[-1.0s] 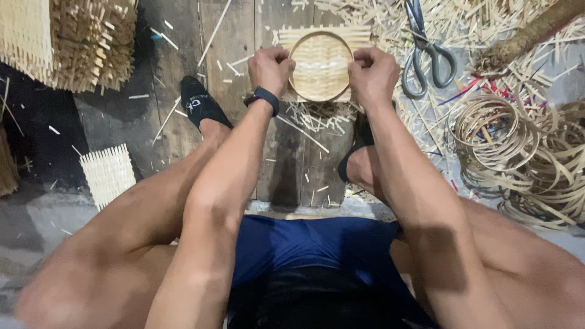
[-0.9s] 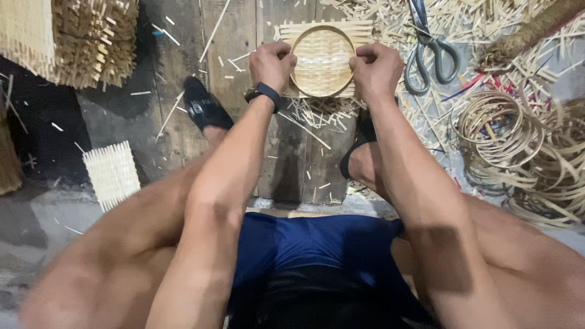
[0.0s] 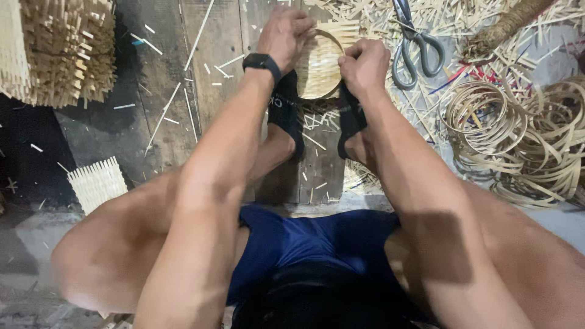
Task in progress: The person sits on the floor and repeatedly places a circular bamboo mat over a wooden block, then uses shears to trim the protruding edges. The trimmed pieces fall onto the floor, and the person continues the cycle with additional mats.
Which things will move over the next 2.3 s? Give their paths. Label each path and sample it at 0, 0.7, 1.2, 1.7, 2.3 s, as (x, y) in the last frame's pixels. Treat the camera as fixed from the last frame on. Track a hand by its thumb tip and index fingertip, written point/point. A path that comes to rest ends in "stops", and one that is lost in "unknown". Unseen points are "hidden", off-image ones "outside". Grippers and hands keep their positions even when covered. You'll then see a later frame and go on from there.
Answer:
left hand: (311, 27)/(309, 19) (324, 29)/(319, 21) unknown
right hand: (342, 55)/(347, 53) (316, 89)/(317, 104) (310, 89)/(316, 89) (308, 91)/(312, 90) (310, 98)/(306, 109)

